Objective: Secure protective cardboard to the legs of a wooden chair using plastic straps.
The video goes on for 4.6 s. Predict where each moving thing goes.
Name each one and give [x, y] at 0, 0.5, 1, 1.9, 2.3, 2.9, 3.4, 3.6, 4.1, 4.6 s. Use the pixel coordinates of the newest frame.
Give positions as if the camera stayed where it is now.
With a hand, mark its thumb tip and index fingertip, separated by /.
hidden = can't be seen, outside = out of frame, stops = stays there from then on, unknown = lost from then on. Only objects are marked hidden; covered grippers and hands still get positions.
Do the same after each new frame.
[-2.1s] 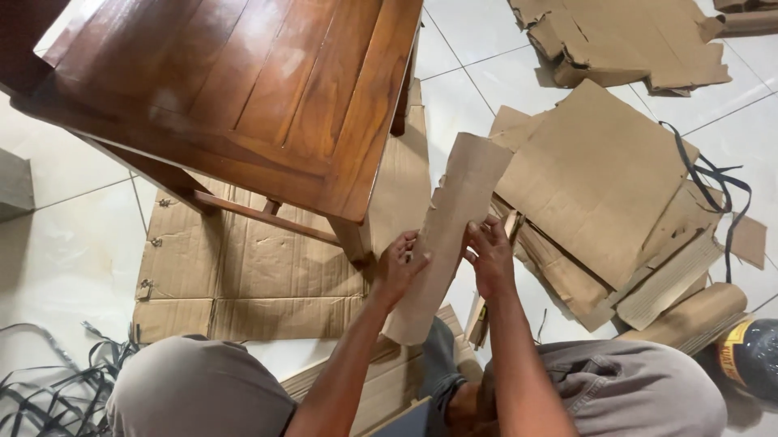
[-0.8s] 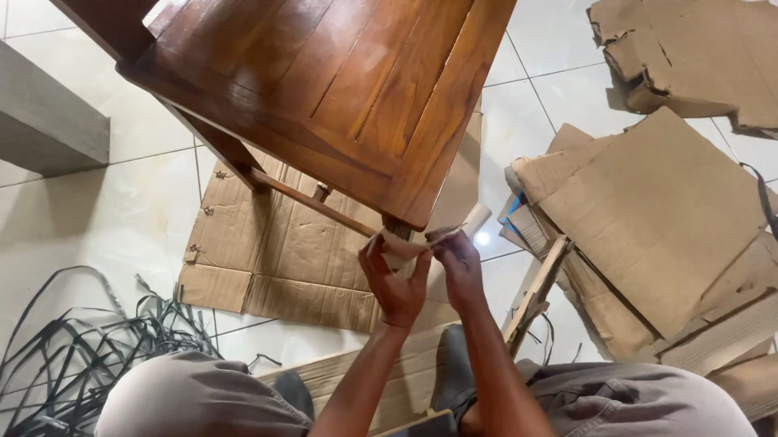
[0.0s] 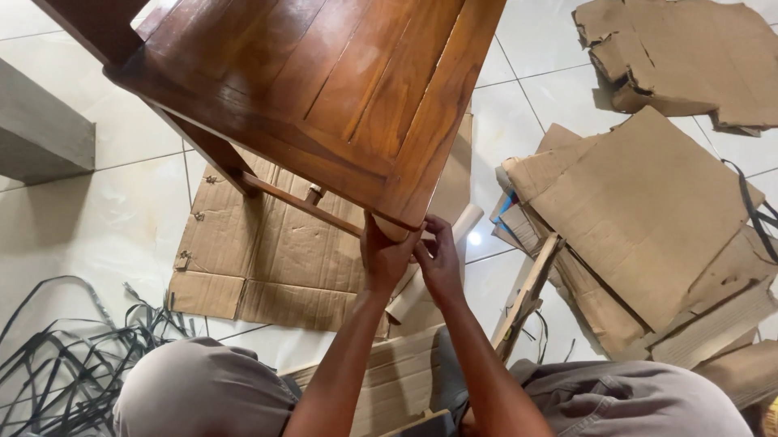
rolled cardboard tube: [440, 259] [443, 265] [500, 254] [493, 266] stops
black plastic strap: hidden hidden hidden hidden hidden hidden hidden hidden [257, 361] [245, 341]
left hand: [429, 232]/[393, 210] [433, 240]/[413, 212] [434, 237]/[416, 209] [427, 248]/[421, 223] [431, 254]/[384, 204] [360, 262]/[336, 235] [293, 329]/[277, 324] [268, 352]/[256, 349] [240, 372]/[224, 370] [251, 337]/[247, 332]
right hand: [415, 238]/[425, 218] [417, 303]/[420, 288] [473, 281]/[482, 275] [406, 263]/[418, 243] [402, 266]/[432, 231] [388, 295]/[408, 288] [344, 343]/[353, 338] [341, 348]/[348, 342] [340, 347]/[348, 342] [340, 340]/[345, 336]

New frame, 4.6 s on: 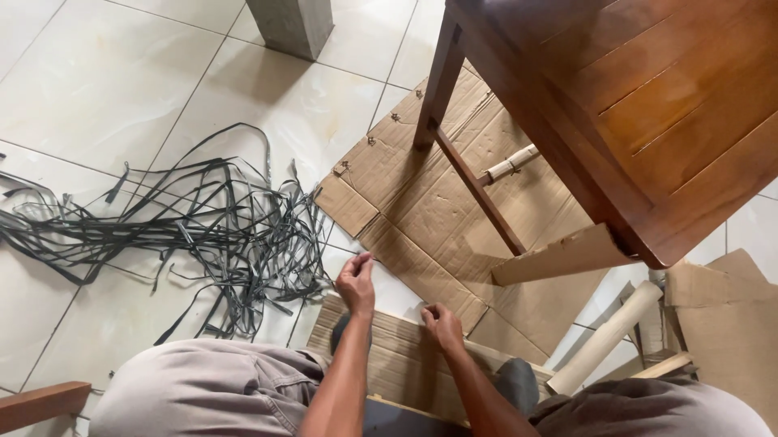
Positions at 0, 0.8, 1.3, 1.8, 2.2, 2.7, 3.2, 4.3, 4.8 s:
black plastic strap: [362, 260] [417, 262] [410, 268] [435, 274] [438, 273] [422, 281] [449, 293] [487, 263] [508, 283]
black plastic strap: hidden hidden hidden hidden hidden [325, 270] [393, 222] [430, 285] [444, 276]
left hand: [368, 260]/[368, 254] [405, 243]/[393, 226] [378, 242]/[354, 228] [439, 252]/[436, 247] [427, 252]/[425, 247] [341, 268]/[334, 261] [397, 233]/[390, 224] [420, 293]/[421, 287] [406, 287]/[410, 277]
right hand: [422, 312]/[424, 311] [423, 274]/[419, 279] [433, 282]/[431, 288] [443, 275]/[435, 271] [450, 286]/[442, 288] [422, 294]/[431, 285] [441, 286]/[447, 283] [491, 255]/[485, 257] [514, 286]/[507, 288]

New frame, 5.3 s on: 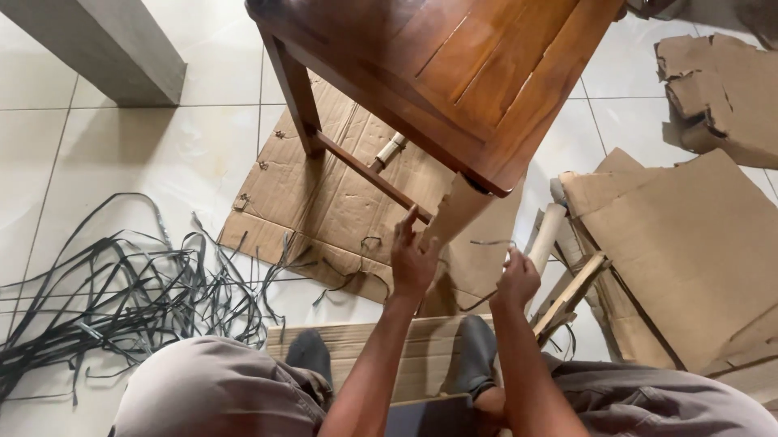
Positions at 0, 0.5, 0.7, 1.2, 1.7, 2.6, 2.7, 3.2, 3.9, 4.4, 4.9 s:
curled cardboard strip: [457, 211] [461, 197] [462, 196] [459, 197] [463, 197] [470, 199] stops
black plastic strap: [507, 255] [478, 217] [468, 217] [447, 202] [447, 206] [446, 192] [443, 197] [446, 195] [451, 204] [454, 209] [450, 215]
left hand: [432, 240]/[419, 209] [467, 213]/[445, 167] [466, 223]/[454, 179] [444, 167]/[451, 180] [440, 183]/[451, 172] [442, 197]/[441, 201] [439, 197]/[439, 199] [433, 202]/[436, 201] [449, 212]/[446, 209] [462, 217]/[456, 217] [456, 222]/[454, 223]
right hand: [514, 252]/[512, 256] [468, 212]/[475, 197] [454, 210]/[477, 202] [456, 203]/[477, 198] [451, 200]/[471, 193] [452, 200]/[481, 187] [455, 201]/[479, 190] [457, 206]/[479, 193] [471, 211]/[485, 202] [454, 236]/[452, 232] [479, 231]/[473, 227]

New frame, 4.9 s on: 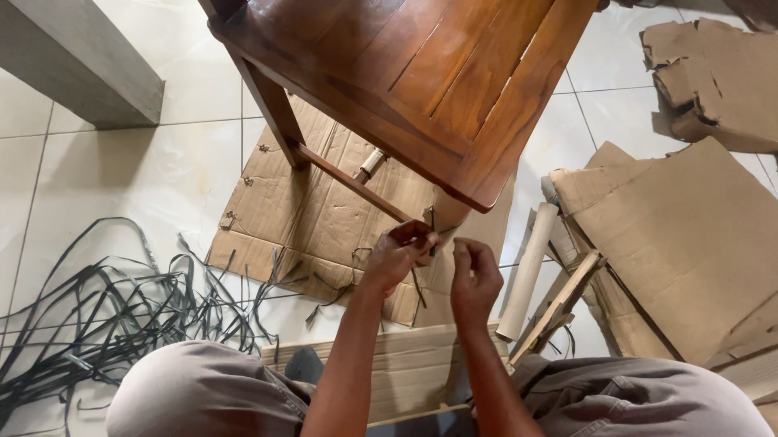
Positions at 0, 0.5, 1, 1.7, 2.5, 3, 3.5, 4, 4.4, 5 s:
black plastic strap: [432, 231] [431, 222] [431, 218] [441, 229] [441, 232] [448, 231] [442, 224] [440, 222] [440, 228] [445, 223]
left hand: [437, 238]/[435, 239] [428, 244]/[432, 231] [431, 242]/[433, 241] [442, 237]/[444, 237] [446, 237]/[441, 239] [442, 246]/[437, 247] [435, 229]/[439, 240] [432, 223]/[442, 227] [447, 246]/[442, 238] [423, 222]/[426, 224]
right hand: [460, 247]/[454, 244] [438, 224]/[442, 233] [432, 229]/[435, 238] [458, 262]/[460, 269] [462, 274]/[466, 262] [463, 248]/[456, 235] [454, 238]/[450, 237] [451, 233]/[452, 241] [454, 241]/[451, 245] [487, 223]/[483, 232]

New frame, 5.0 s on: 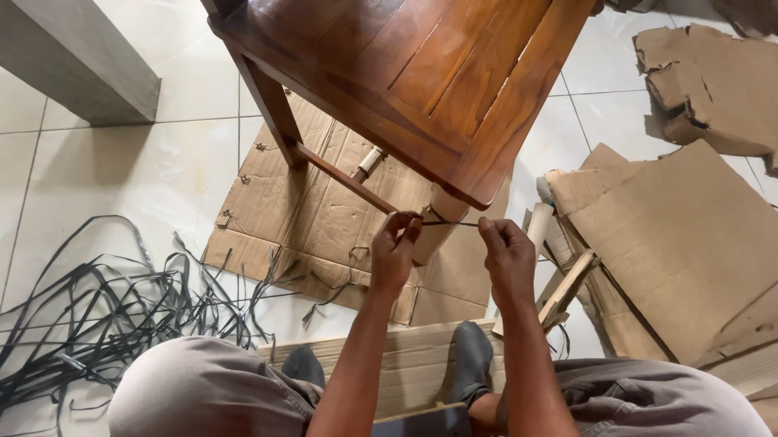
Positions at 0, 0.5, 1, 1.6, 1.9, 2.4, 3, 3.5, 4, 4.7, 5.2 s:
left hand: [418, 223]/[421, 225] [400, 207]/[408, 217] [406, 192]/[409, 210] [443, 229]/[442, 213] [450, 225]/[446, 225] [452, 223]/[433, 224] [444, 244]/[439, 242] [446, 224]/[440, 230] [446, 224]/[442, 227] [443, 223]/[441, 228] [436, 235]/[436, 234]
right hand: [482, 223]/[478, 233] [490, 216]/[489, 229] [487, 201]/[495, 207] [474, 188]/[472, 191] [478, 193]/[475, 202] [458, 231]/[457, 229] [449, 236]/[447, 226] stops

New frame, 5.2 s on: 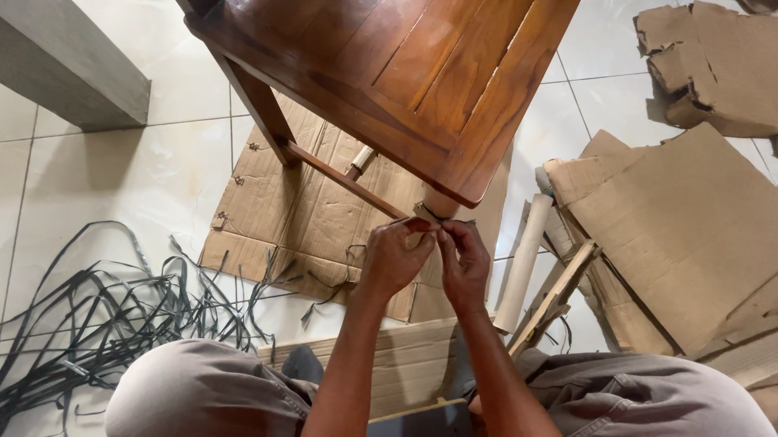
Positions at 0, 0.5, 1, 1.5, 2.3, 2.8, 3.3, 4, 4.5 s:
black plastic strap: [339, 285] [339, 285] [339, 285] [339, 285] [339, 285] [339, 285] [339, 285] [360, 290] [371, 286]
left hand: [431, 236]/[431, 235] [434, 231]/[437, 227] [435, 226]/[438, 223] [429, 223]/[430, 217] [438, 220]/[436, 220] [456, 227]/[433, 220] [426, 250]/[411, 245] [356, 302]/[361, 296] [375, 282]/[369, 270]
right hand: [445, 233]/[442, 225] [446, 233]/[439, 226] [447, 232]/[442, 226] [460, 231]/[458, 231] [449, 234]/[447, 241] [443, 249]/[441, 251] [429, 275]/[430, 274] [418, 301]/[421, 301] [412, 299]/[413, 301]

